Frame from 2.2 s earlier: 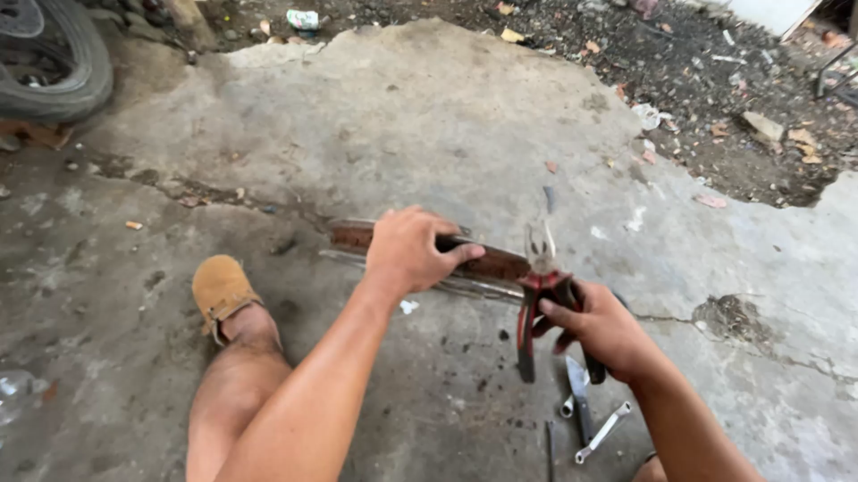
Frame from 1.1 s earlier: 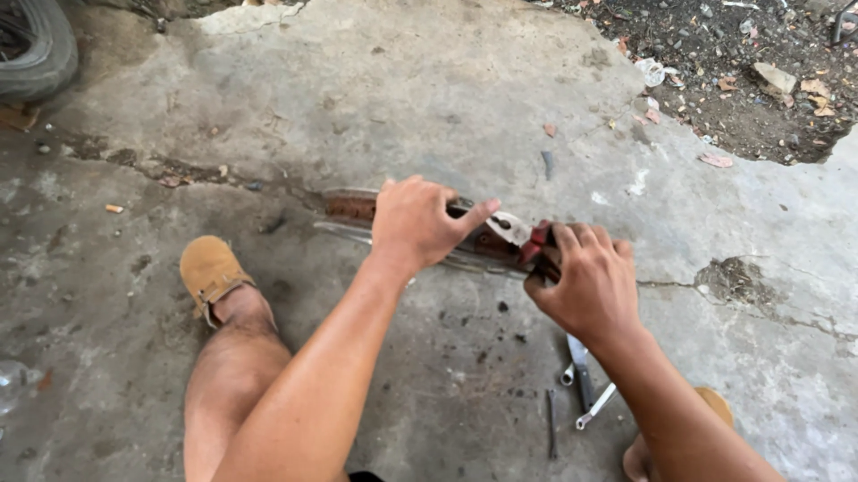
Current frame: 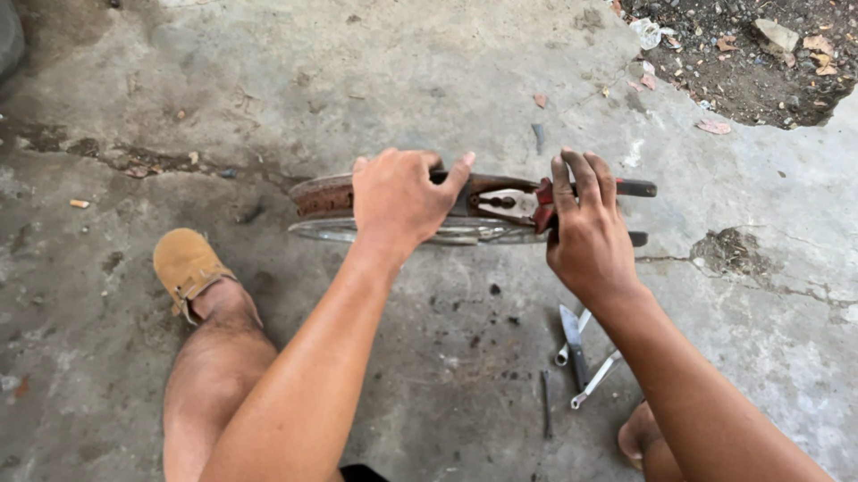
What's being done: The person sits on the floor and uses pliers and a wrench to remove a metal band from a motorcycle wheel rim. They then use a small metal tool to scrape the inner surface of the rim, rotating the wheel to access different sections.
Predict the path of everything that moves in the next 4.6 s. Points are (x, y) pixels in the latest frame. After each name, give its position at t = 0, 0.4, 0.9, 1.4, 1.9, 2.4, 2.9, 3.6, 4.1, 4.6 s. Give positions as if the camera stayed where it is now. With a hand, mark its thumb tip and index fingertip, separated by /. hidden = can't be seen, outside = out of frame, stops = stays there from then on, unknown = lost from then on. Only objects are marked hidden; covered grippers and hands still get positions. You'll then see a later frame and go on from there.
red and black handled pliers: (552, 208) (555, 210) (553, 216) (571, 177) (567, 220) (560, 220) (556, 220) (559, 227) (552, 212) (532, 210)
left hand: (465, 162)/(439, 182) (471, 165)/(443, 183) (484, 171)/(450, 186) (491, 180)/(459, 190) (491, 173)/(454, 189) (488, 174)/(456, 188) (486, 176)/(456, 188) (491, 181)/(459, 188) (499, 183)/(471, 190) (500, 210)/(474, 196)
right hand: (556, 217)/(557, 159) (560, 220)/(562, 152) (550, 216)/(548, 168) (543, 176)/(545, 157) (560, 224)/(572, 192) (545, 213)/(556, 185) (545, 213)/(553, 191) (557, 251)/(557, 200) (516, 226)/(535, 195) (511, 224)/(529, 191)

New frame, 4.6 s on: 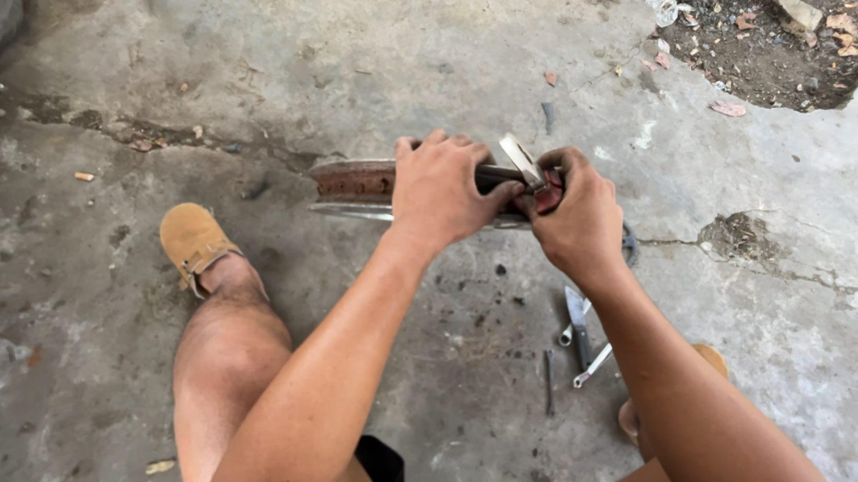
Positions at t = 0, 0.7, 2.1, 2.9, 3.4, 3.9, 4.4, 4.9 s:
rusty spoked motorcycle wheel rim: (442, 195) (438, 196) (454, 183) (494, 181) (518, 189) (509, 188) stops
red and black handled pliers: (544, 190) (536, 189) (541, 262) (500, 289) (498, 289) (499, 297) (534, 306) (508, 292)
left hand: (513, 189)/(487, 175) (498, 187)/(475, 181) (509, 169)/(448, 118) (515, 145)/(521, 123) (521, 160)/(548, 146) (520, 174)/(545, 152) stops
right hand: (522, 204)/(542, 171) (508, 197)/(540, 168) (513, 255)/(521, 232) (487, 307)/(486, 271) (493, 305)/(491, 273) (500, 309)/(482, 280) (536, 300)/(521, 290) (501, 290)/(496, 296)

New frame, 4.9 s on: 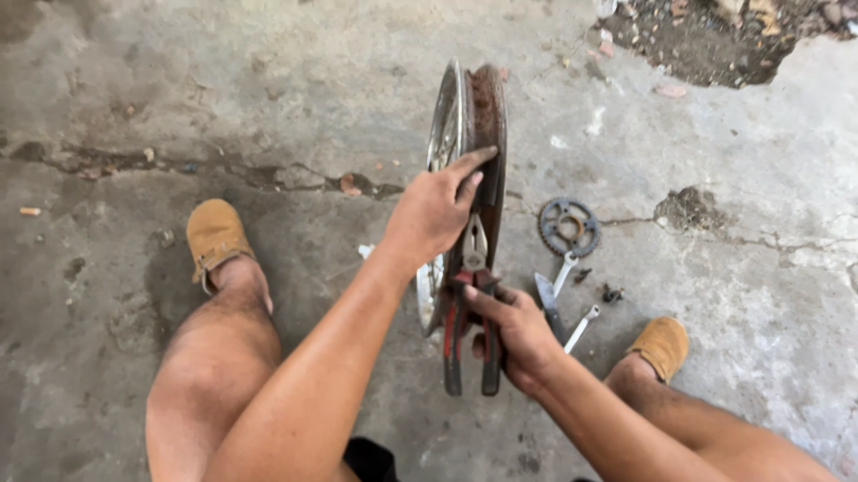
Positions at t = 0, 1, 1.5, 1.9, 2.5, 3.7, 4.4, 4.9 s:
red and black handled pliers: (473, 295) (475, 272) (489, 269) (455, 270) (487, 270) (468, 283) (477, 272) (480, 269)
left hand: (473, 181)/(493, 160) (476, 174)/(498, 148) (474, 174)/(496, 147) (472, 173)/(495, 148) (466, 176)/(490, 149) (472, 189)/(471, 172) (472, 191)/(486, 164) (466, 196)/(479, 171)
right hand: (465, 293)/(463, 299) (471, 252)/(457, 275) (495, 243)/(465, 266) (466, 254)/(444, 264) (496, 243)/(467, 268) (466, 264)/(448, 266) (489, 253)/(451, 257) (494, 250)/(457, 257)

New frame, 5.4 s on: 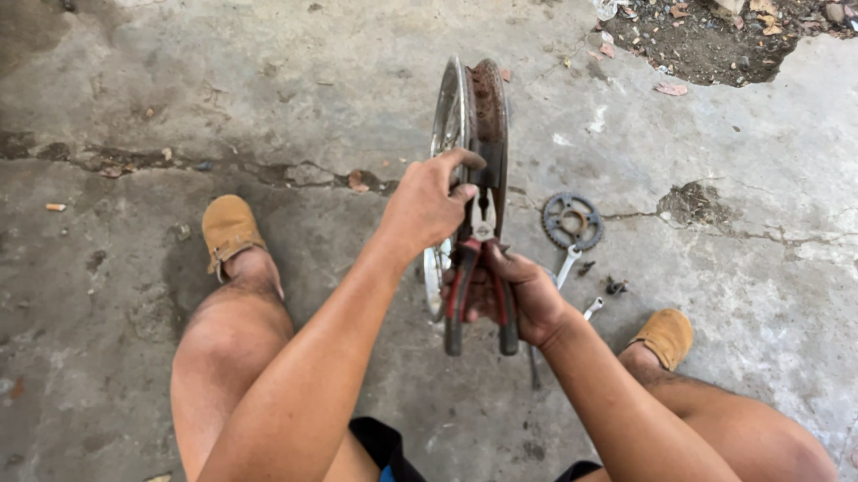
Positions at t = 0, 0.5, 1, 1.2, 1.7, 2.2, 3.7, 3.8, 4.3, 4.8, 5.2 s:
red and black handled pliers: (481, 261) (477, 270) (487, 268) (505, 273) (477, 271) (487, 273) (474, 278) (474, 276) (499, 280) (518, 274) (513, 271)
left hand: (469, 193)/(481, 169) (471, 196)/(483, 172) (467, 196)/(480, 180) (470, 200)/(482, 184) (470, 200)/(483, 184) (469, 202)/(483, 188) (470, 207)/(483, 195) (468, 205)/(484, 192) (469, 201)/(482, 189) (480, 217)/(479, 191) (473, 204)/(479, 182)
right hand: (497, 243)/(462, 252) (489, 253)/(462, 256) (505, 243)/(468, 256) (516, 244)/(486, 263) (495, 246)/(458, 257) (505, 246)/(463, 258) (491, 242)/(460, 260) (505, 242)/(458, 251) (507, 248)/(481, 275) (530, 247)/(510, 259) (523, 243)/(505, 252)

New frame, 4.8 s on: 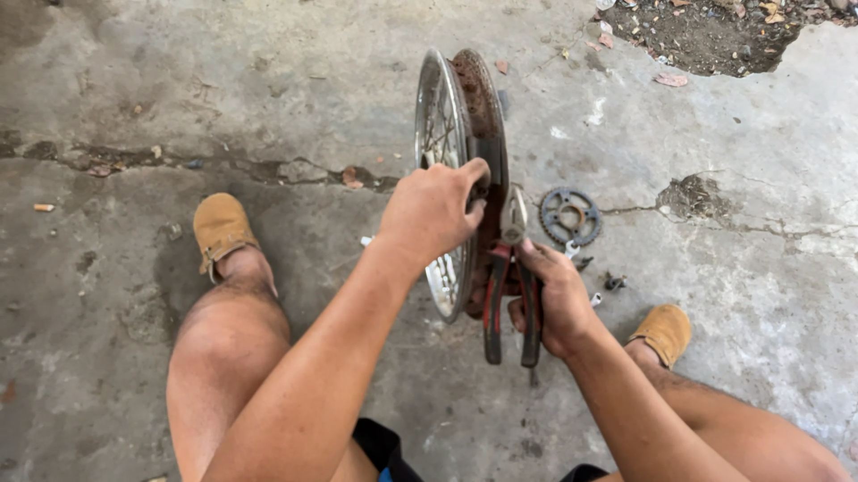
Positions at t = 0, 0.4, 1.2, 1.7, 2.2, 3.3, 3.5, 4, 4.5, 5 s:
rusty spoked motorcycle wheel rim: (461, 182) (460, 183) (461, 190) (451, 186) (449, 183) (447, 178) (450, 179) (443, 183) (451, 182) (428, 167)
red and black handled pliers: (513, 265) (508, 262) (522, 249) (502, 270) (509, 275) (495, 282) (494, 285) (506, 307) (511, 318) (503, 272)
left hand: (475, 208)/(474, 181) (468, 195)/(474, 172) (483, 223)/(485, 180) (501, 183)/(496, 139) (521, 192)/(523, 171) (509, 192)/(498, 148) (504, 194)/(495, 157) (464, 185)/(456, 175) (470, 224)/(451, 194) (537, 278)/(540, 267)
right hand: (525, 237)/(505, 250) (517, 234)/(500, 243) (514, 231)/(530, 219) (483, 261)/(502, 234) (503, 254)/(501, 244) (485, 258)/(482, 250) (489, 260)/(484, 255) (508, 284)/(496, 277) (516, 294)/(513, 295) (493, 279)/(497, 275)

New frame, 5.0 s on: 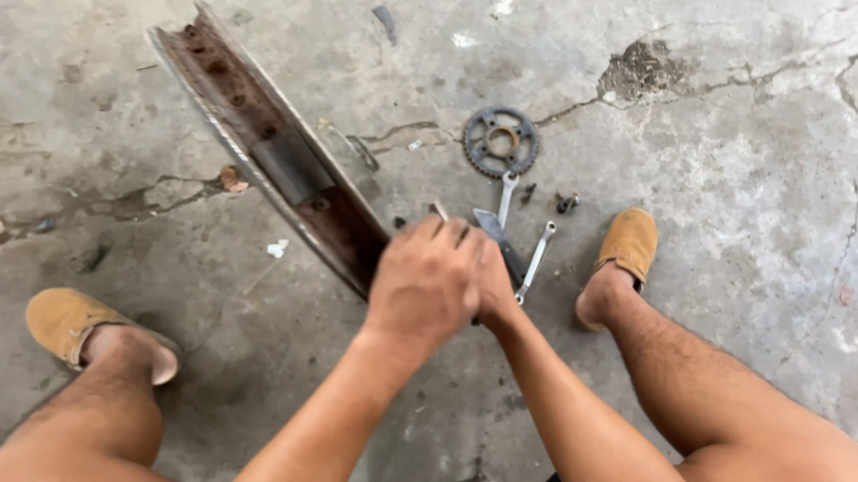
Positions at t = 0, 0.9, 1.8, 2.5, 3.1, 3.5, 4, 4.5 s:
rusty spoked motorcycle wheel rim: (288, 161) (261, 177) (309, 200) (314, 206) (307, 221) (307, 226) (300, 227) (299, 223)
red and black handled pliers: (453, 234) (470, 299) (461, 220) (468, 357) stops
left hand: (473, 257)/(475, 241) (425, 297)/(421, 293) (472, 322)/(465, 320) (409, 376)/(397, 364) (300, 245)/(334, 243) (314, 240)/(343, 252) (308, 241)/(339, 236) (312, 237)/(343, 229)
right hand: (436, 257)/(442, 246) (460, 275)/(463, 284) (458, 208)/(443, 209) (378, 248)/(374, 164) (357, 274)/(345, 247) (357, 269)/(354, 256) (354, 279)/(357, 252) (370, 259)/(370, 244)

